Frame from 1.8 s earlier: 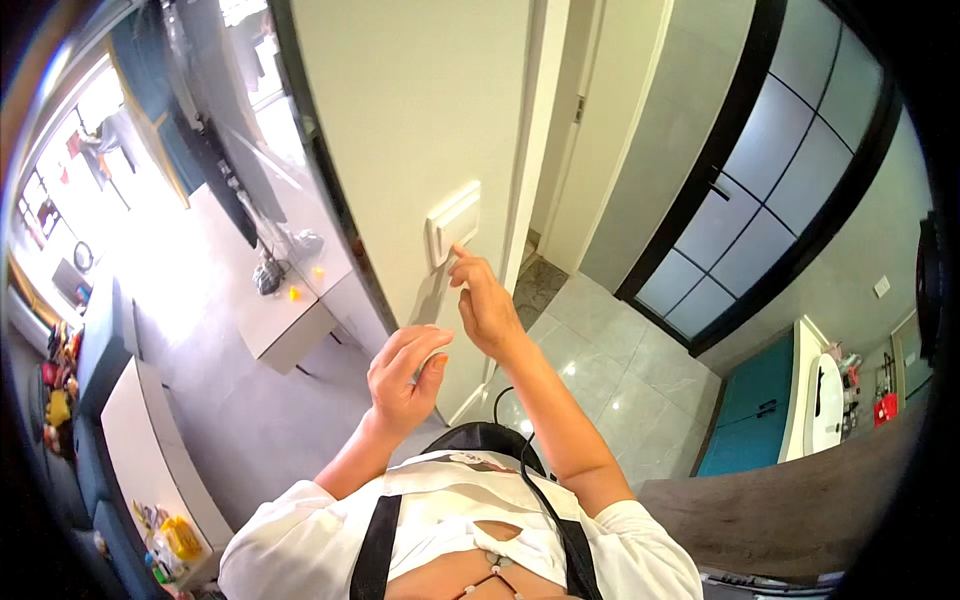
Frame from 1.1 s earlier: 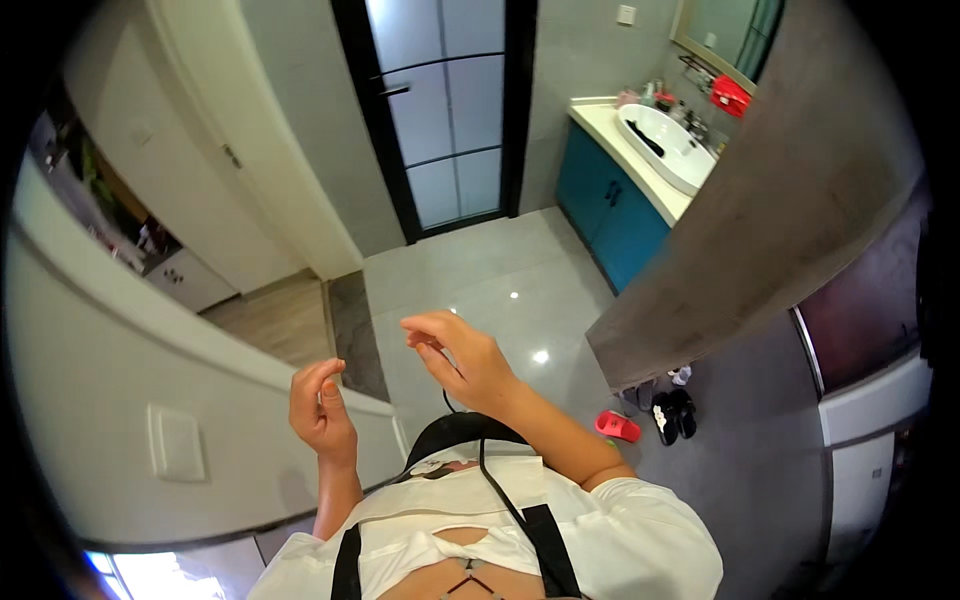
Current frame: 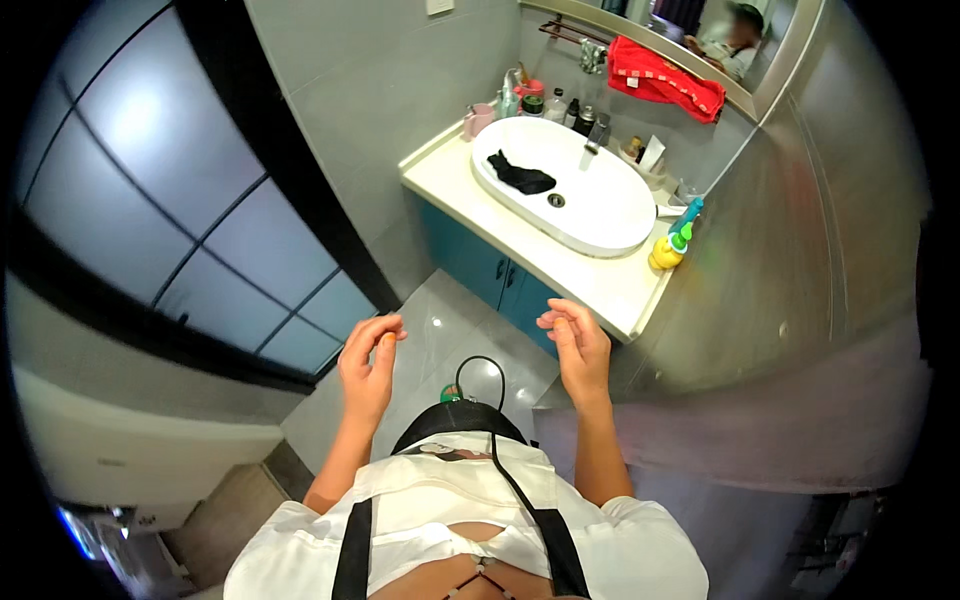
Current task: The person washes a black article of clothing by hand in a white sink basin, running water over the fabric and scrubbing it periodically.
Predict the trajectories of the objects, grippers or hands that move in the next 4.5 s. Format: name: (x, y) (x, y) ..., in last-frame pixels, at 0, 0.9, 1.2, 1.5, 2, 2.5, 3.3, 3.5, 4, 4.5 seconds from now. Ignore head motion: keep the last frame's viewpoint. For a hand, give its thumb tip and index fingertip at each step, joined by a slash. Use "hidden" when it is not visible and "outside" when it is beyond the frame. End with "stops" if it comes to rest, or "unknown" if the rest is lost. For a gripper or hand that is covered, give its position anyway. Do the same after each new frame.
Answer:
left hand: (391, 337)/(396, 321) (482, 152)/(490, 154) (498, 131)/(506, 136) (492, 128)/(500, 133) (518, 122)/(526, 128) (541, 130)/(548, 136) (564, 147)/(570, 156) (569, 150)/(574, 163) (561, 164)/(565, 173) (547, 168)/(549, 174)
right hand: (561, 320)/(554, 304) (608, 175)/(606, 173) (608, 167)/(610, 168) (604, 170)/(607, 171) (623, 184)/(624, 182) (625, 181)/(624, 180) (617, 146)/(609, 148) (622, 147)/(611, 147) (624, 140)/(618, 138) (589, 184)/(589, 181)

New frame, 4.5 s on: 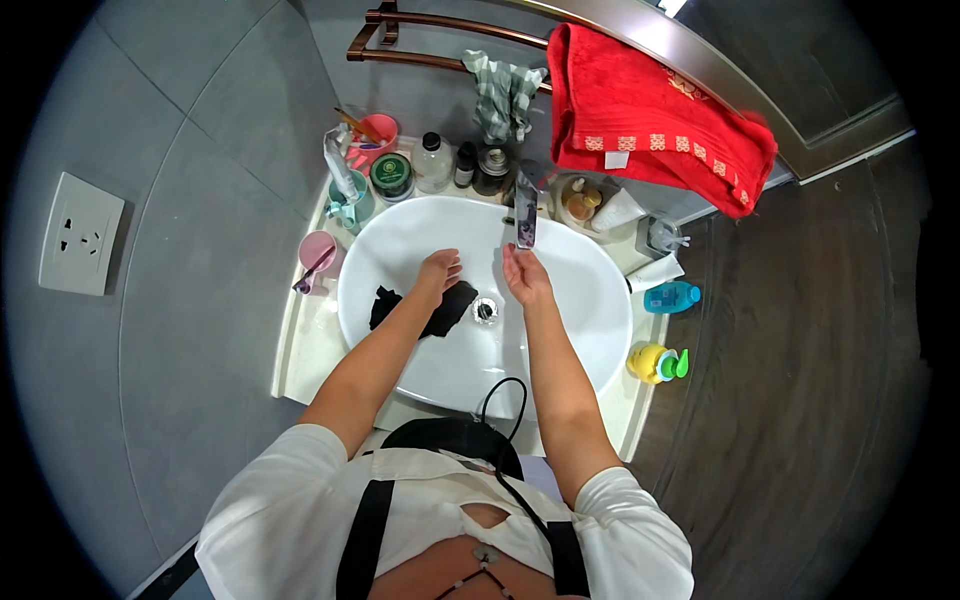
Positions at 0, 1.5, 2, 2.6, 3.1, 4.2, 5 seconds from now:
left hand: (453, 253)/(458, 252) (522, 253)/(524, 255) (525, 252)/(525, 259) (526, 256)/(522, 259) (524, 253)/(523, 266) (455, 238)/(461, 244) (528, 249)/(517, 261)
right hand: (520, 252)/(519, 245) (573, 274)/(563, 279) (578, 284)/(566, 286) (570, 287)/(568, 289) (567, 281)/(558, 282) (500, 241)/(503, 240) (564, 259)/(559, 273)

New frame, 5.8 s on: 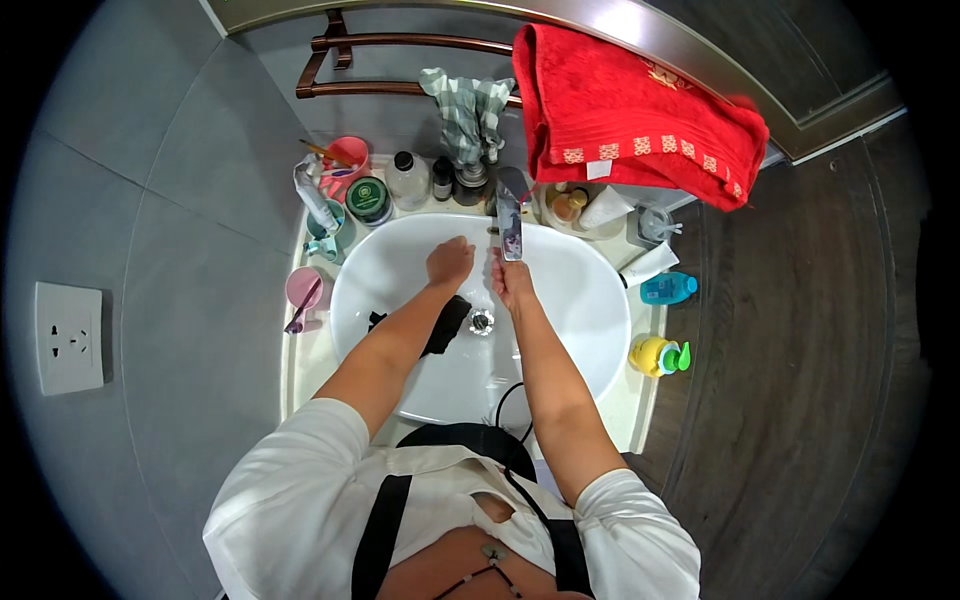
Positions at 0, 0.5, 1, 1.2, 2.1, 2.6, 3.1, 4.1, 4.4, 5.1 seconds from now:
black garment: (446, 324) (446, 324) (446, 324) (427, 326) (490, 280) (476, 282) (481, 300) (398, 310) (440, 302) (516, 290)
left hand: (472, 247)/(462, 253) (442, 255)/(437, 258) (409, 316)/(399, 298) (416, 343)/(407, 321) (440, 251)/(449, 249) (459, 298)/(437, 266) (427, 269)/(426, 254) (367, 285)/(382, 274) (414, 281)/(435, 270) (448, 266)/(445, 246)
right hand: (499, 254)/(494, 256) (496, 272)/(495, 276) (541, 307)/(542, 294) (549, 310)/(544, 302) (537, 298)/(551, 278) (503, 304)/(509, 285) (509, 291)/(507, 281) (474, 319)/(476, 313) (477, 309)/(473, 314) (546, 293)/(566, 269)

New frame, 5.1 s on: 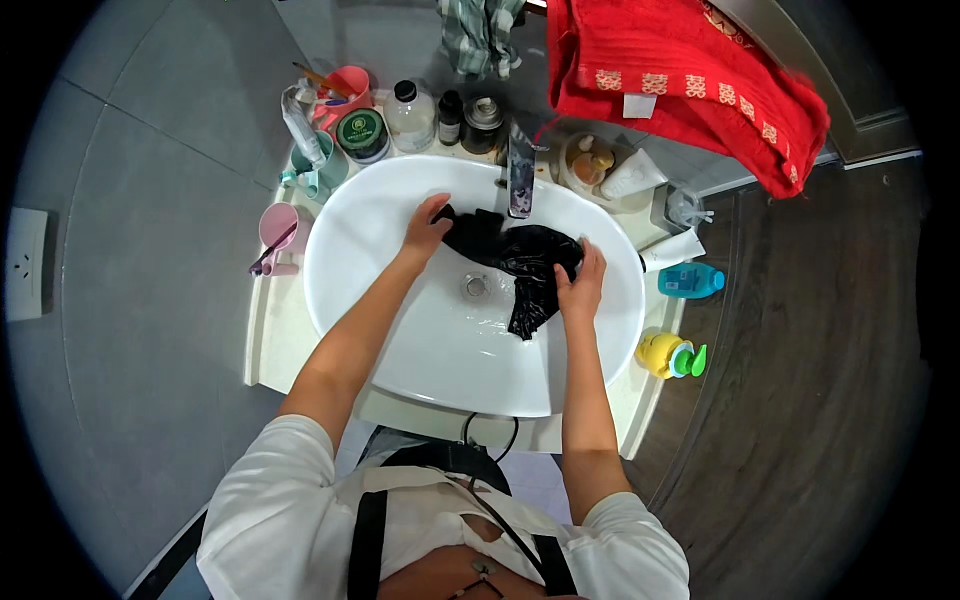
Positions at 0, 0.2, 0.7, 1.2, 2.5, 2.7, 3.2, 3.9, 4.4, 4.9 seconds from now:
black garment: (522, 256) (485, 265) (496, 239) (509, 242) (486, 255) (485, 245) (476, 294) (477, 274) (502, 295) (471, 303)
left hand: (449, 220)/(449, 197) (444, 239)/(442, 221) (472, 215)/(482, 214) (467, 212)/(491, 214) (397, 194)/(399, 188) (375, 168)/(377, 156) (427, 291)/(428, 264) (442, 264)/(453, 241) (433, 301)/(430, 292) (456, 243)/(445, 240)
right hand: (556, 265)/(581, 242) (512, 285)/(526, 254) (517, 237)/(518, 216) (538, 239)/(547, 223) (563, 275)/(570, 263) (592, 260)/(599, 249) (518, 313)/(524, 296) (504, 288)/(502, 257) (449, 328)/(458, 298) (528, 297)/(532, 280)

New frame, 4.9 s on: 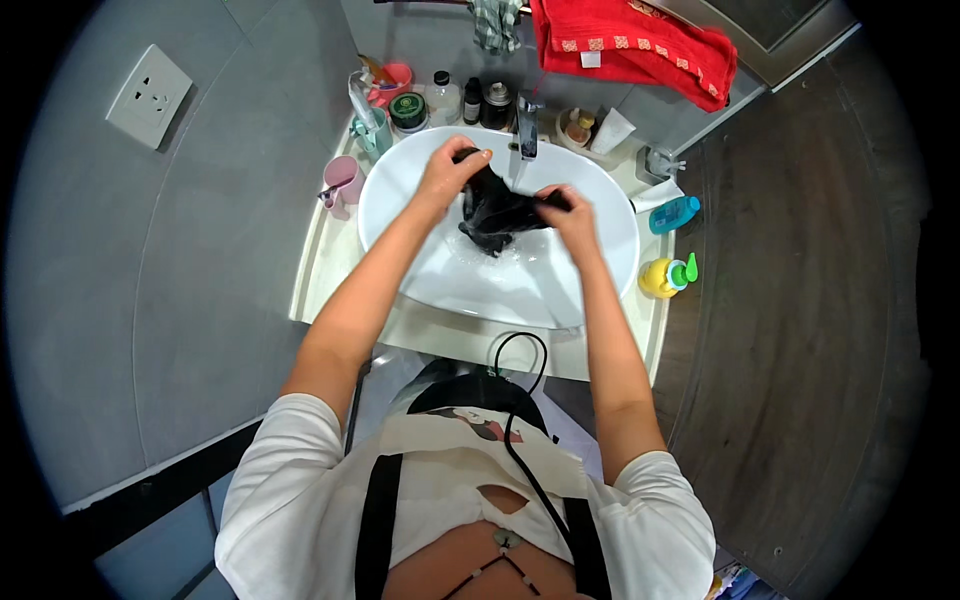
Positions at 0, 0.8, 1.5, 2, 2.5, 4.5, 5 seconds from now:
black garment: (498, 210) (521, 196) (485, 236) (474, 199) (502, 223) (459, 228) (511, 233)
left hand: (488, 155)/(479, 158) (487, 172)/(468, 169) (461, 243)/(470, 242) (421, 150)/(425, 143) (496, 174)/(499, 146) (441, 201)/(463, 212) (457, 203)/(451, 188)
right hand: (540, 211)/(542, 197) (584, 194)/(584, 174) (481, 284)/(488, 264) (481, 192)/(471, 190) (543, 218)/(539, 209) (453, 216)/(459, 194) (579, 239)/(589, 223)

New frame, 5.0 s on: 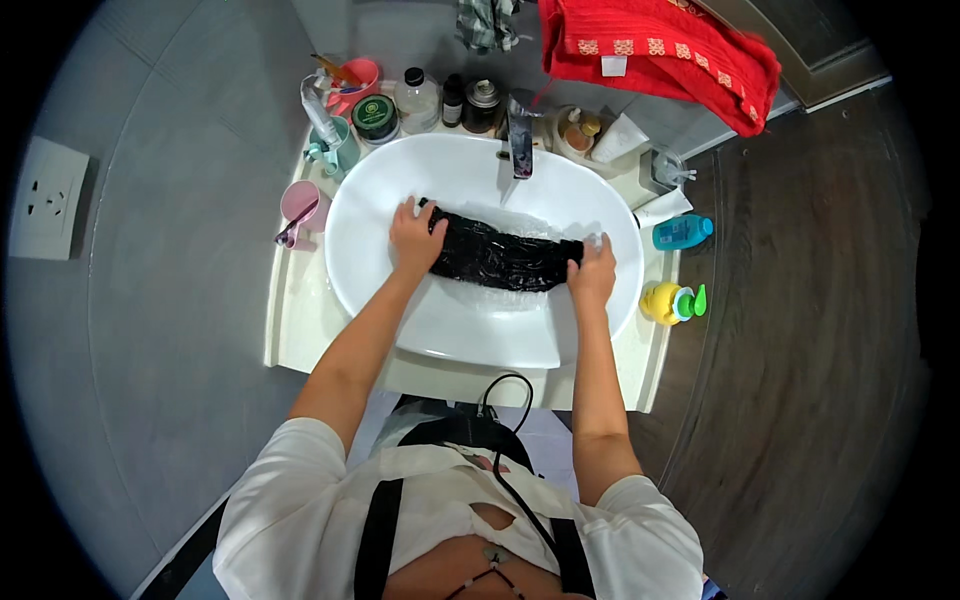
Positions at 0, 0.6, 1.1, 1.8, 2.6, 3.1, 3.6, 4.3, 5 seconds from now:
black garment: (501, 255) (491, 243) (469, 250) (497, 261) (487, 238) (509, 252) (498, 248) (522, 240) (482, 256)
left hand: (440, 221)/(432, 203) (448, 220)/(447, 207) (436, 228)/(448, 229) (475, 227)/(484, 232) (438, 268)/(447, 254) (451, 209)/(450, 194) (468, 247)/(453, 228) (454, 236)/(466, 234) (404, 241)/(397, 226)
right hand: (577, 260)/(589, 242) (530, 252)/(535, 229) (491, 267)/(498, 244) (515, 240)/(525, 239) (505, 284)/(507, 268) (574, 236)/(571, 238) (514, 259)/(530, 253) (542, 212)/(522, 178) (592, 258)/(603, 238)

